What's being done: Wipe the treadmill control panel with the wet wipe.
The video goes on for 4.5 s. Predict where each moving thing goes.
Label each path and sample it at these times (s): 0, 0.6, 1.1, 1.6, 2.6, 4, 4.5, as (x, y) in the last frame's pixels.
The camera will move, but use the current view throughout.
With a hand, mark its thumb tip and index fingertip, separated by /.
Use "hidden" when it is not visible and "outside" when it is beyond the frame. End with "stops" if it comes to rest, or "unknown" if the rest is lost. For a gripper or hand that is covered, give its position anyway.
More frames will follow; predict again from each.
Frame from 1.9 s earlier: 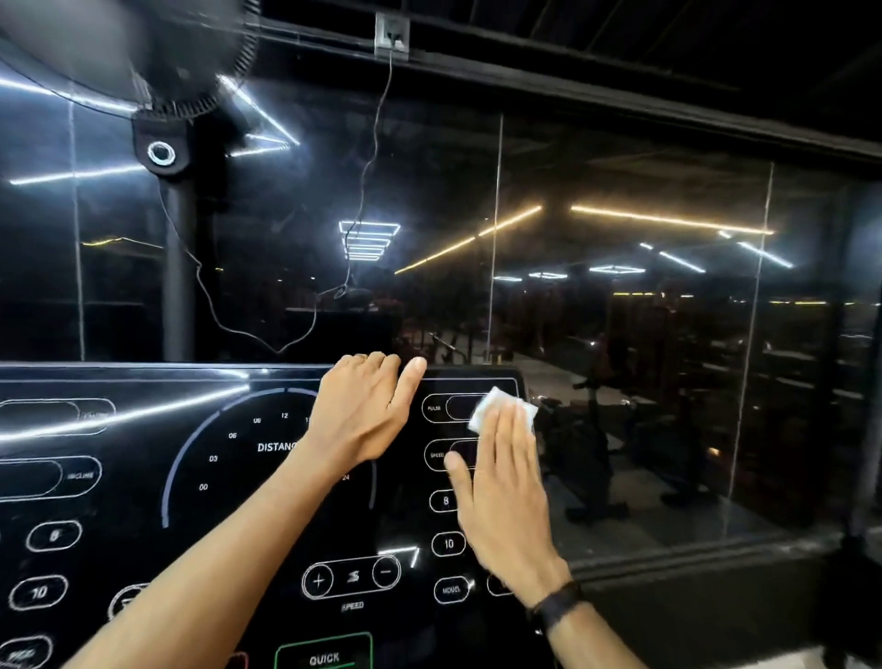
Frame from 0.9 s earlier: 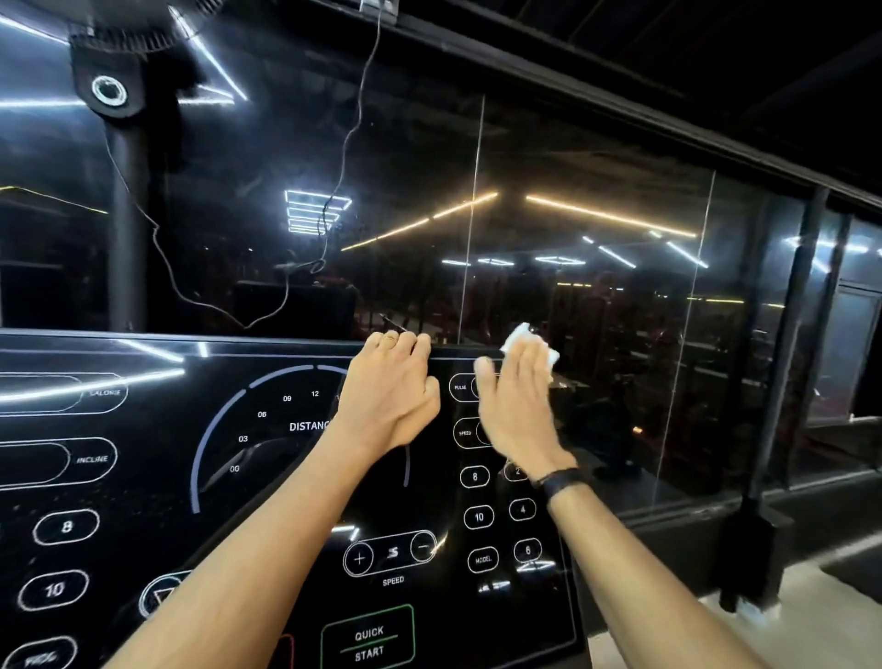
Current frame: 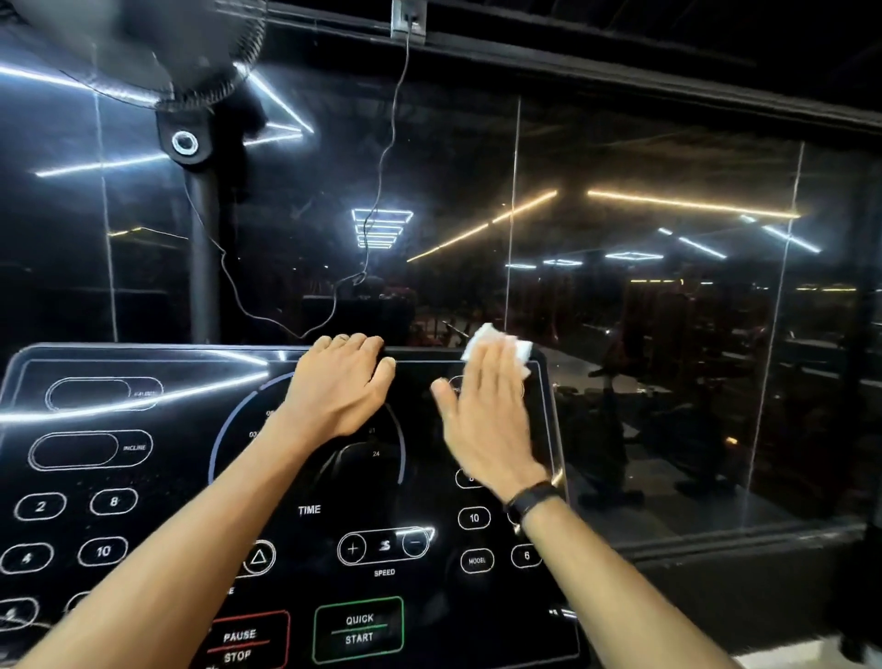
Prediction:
white wet wipe: (496, 350) (395, 453) (369, 480) (407, 459) (382, 441) (239, 491) (185, 483)
left hand: (385, 356)/(369, 357) (353, 349)/(337, 369) (308, 356)/(307, 366) (304, 360)/(307, 372) (147, 377)/(159, 351) (115, 368)/(143, 359) (46, 381)/(55, 341)
right hand: (444, 376)/(492, 342) (335, 535)/(380, 457) (312, 539)/(374, 462) (338, 524)/(406, 453) (294, 493)/(385, 438) (133, 598)/(239, 492) (81, 580)/(198, 478)

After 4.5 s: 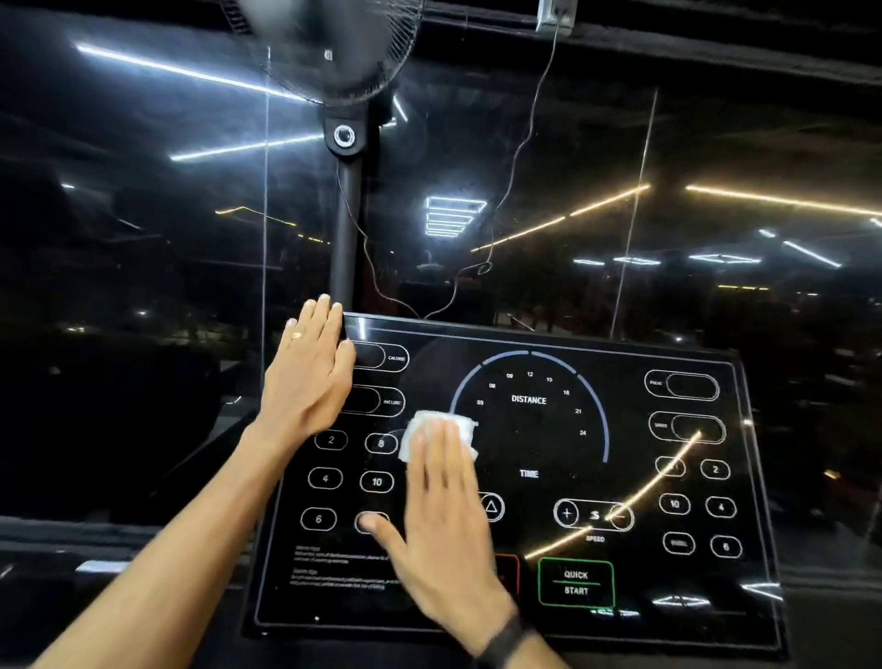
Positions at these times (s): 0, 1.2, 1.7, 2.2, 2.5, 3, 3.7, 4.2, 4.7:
white wet wipe: (438, 436) (327, 328) (301, 389) (332, 481) (408, 386) (432, 355) (330, 544) (303, 533) (274, 570)
left hand: (338, 340)/(328, 308) (256, 410)/(271, 382) (234, 418)/(266, 398) (241, 442)/(274, 421) (244, 437)/(282, 422) (250, 463)/(294, 447) (234, 467)/(278, 443) (220, 474)/(287, 462) (199, 518)/(278, 502)
right hand: (377, 500)/(441, 433) (291, 403)/(316, 342) (265, 461)/(290, 392) (306, 577)/(348, 492) (352, 427)/(408, 385) (362, 399)/(412, 359) (286, 654)/(319, 547) (267, 667)/(298, 563) outside/(256, 582)

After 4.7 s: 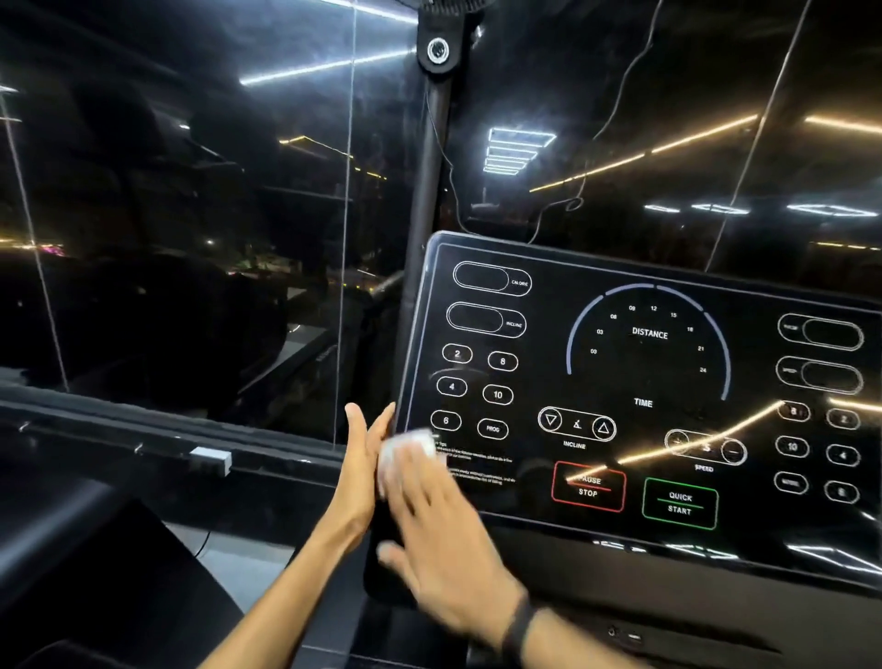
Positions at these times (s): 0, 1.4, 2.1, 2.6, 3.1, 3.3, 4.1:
white wet wipe: (408, 457) (573, 313) (533, 383) (557, 427) (734, 367) (587, 467) (649, 534)
left hand: (356, 405)/(405, 404) (411, 430)/(386, 399) (457, 433)/(387, 409) (539, 452)/(461, 414) (589, 413)/(536, 362) (594, 401)/(547, 350) (603, 415)/(557, 362)
right hand: (382, 547)/(395, 464) (535, 352)/(571, 302) (508, 494)/(521, 414) (553, 508)/(551, 426) (650, 442)/(699, 397) (561, 511)/(568, 444) (574, 564)/(625, 520)

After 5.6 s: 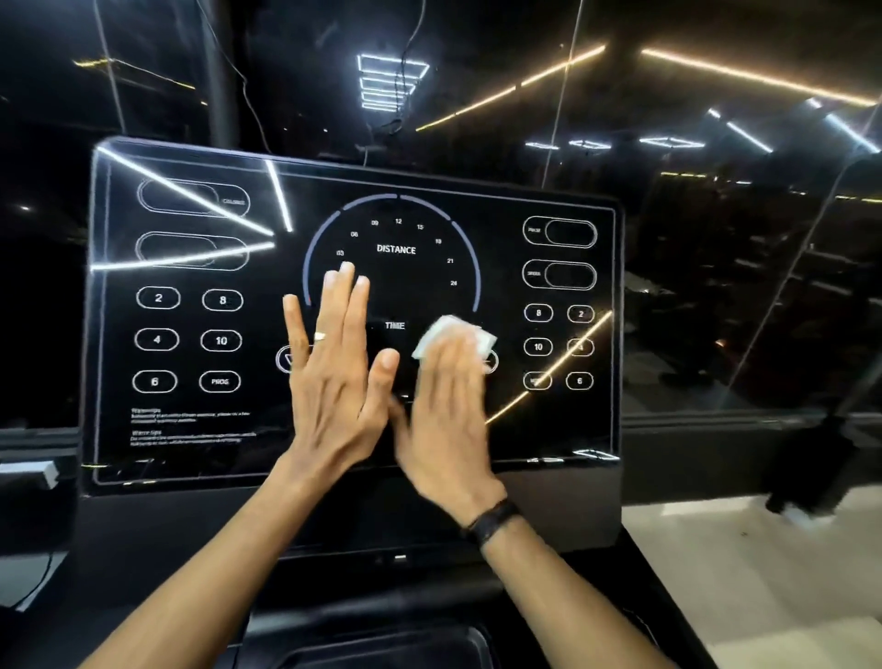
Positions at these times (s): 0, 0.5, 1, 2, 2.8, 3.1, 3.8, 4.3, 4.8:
white wet wipe: (455, 341) (491, 372) (528, 474) (522, 449) (516, 435) (597, 436) (513, 337) (469, 346) (472, 346)
left hand: (392, 335)/(355, 277) (444, 349)/(411, 292) (462, 352)/(435, 296) (483, 341)/(457, 288) (449, 370)/(426, 318) (423, 356)/(405, 307) (487, 212)/(444, 173) (509, 197)/(448, 210) (503, 187)/(450, 205)
right hand: (397, 384)/(449, 342) (435, 453)/(481, 396) (488, 533)/(525, 469) (464, 494)/(517, 440) (448, 485)/(504, 431) (508, 462)/(572, 434) (470, 380)/(514, 329) (444, 385)/(483, 330) (423, 396)/(468, 337)

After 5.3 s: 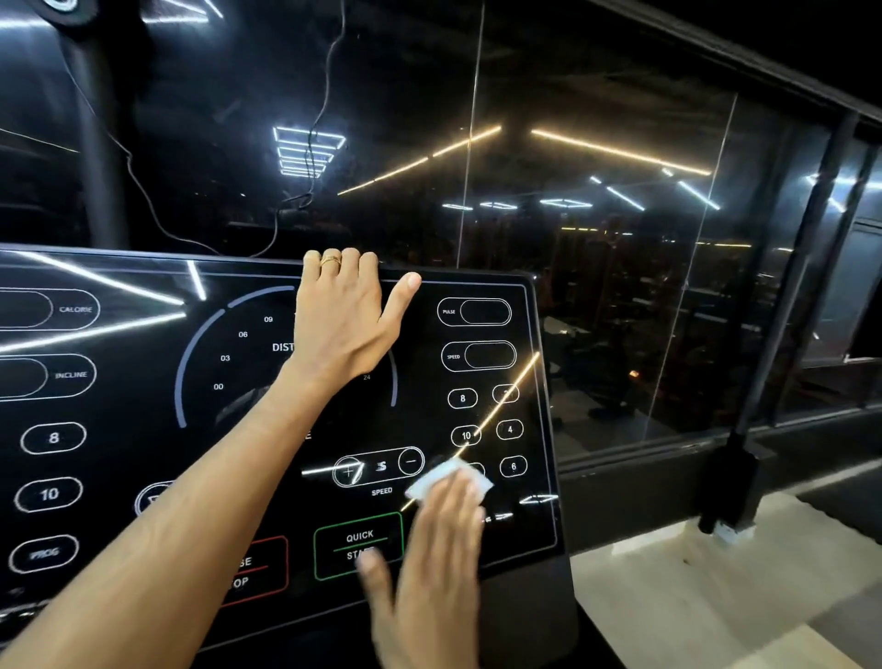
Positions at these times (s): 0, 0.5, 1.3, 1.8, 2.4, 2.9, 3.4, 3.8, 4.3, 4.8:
white wet wipe: (449, 483) (487, 348) (525, 377) (470, 427) (450, 401) (478, 382) (482, 401) (536, 404) (543, 453) (553, 289)
left hand: (407, 273)/(360, 290) (401, 275)/(361, 285) (407, 276)/(360, 284) (411, 275)/(361, 286) (412, 277)/(359, 283) (417, 296)/(357, 275) (426, 306)/(362, 261) (431, 305)/(363, 266) (429, 301)/(362, 267) (427, 298)/(362, 268)
right hand: (362, 537)/(433, 481) (444, 389)/(486, 338) (479, 415)/(528, 368) (415, 505)/(466, 434) (403, 484)/(449, 408) (432, 433)/(477, 375) (436, 478)/(479, 416) (514, 426)/(540, 393) (547, 445)/(553, 424) (573, 306)/(560, 287)

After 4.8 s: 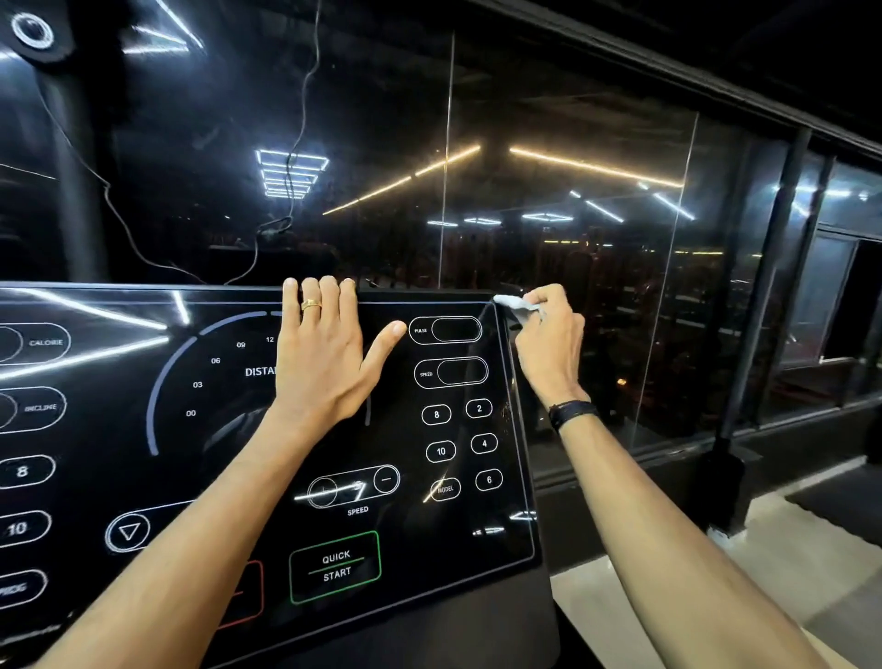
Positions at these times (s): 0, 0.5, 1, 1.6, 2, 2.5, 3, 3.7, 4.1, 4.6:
white wet wipe: (520, 305) (496, 321) (506, 418) (491, 566) (480, 309) (515, 468) (458, 556) (480, 424) (301, 382) (397, 298)
left hand: (396, 319)/(334, 292) (398, 316)/(334, 291) (403, 319)/(339, 284) (425, 372)/(377, 312) (426, 373)/(384, 310) (435, 383)/(397, 330) (409, 370)/(370, 318) (310, 373)/(269, 319) (227, 393)/(157, 325) (95, 419)/outside
right hand: (539, 321)/(526, 303) (476, 353)/(490, 307) (476, 464)/(499, 408) (431, 634)/(469, 547) (434, 345)/(473, 300) (469, 514)/(507, 452) (424, 601)/(463, 518) (437, 463)/(474, 412) (279, 443)/(294, 363) (310, 317)/(378, 296)

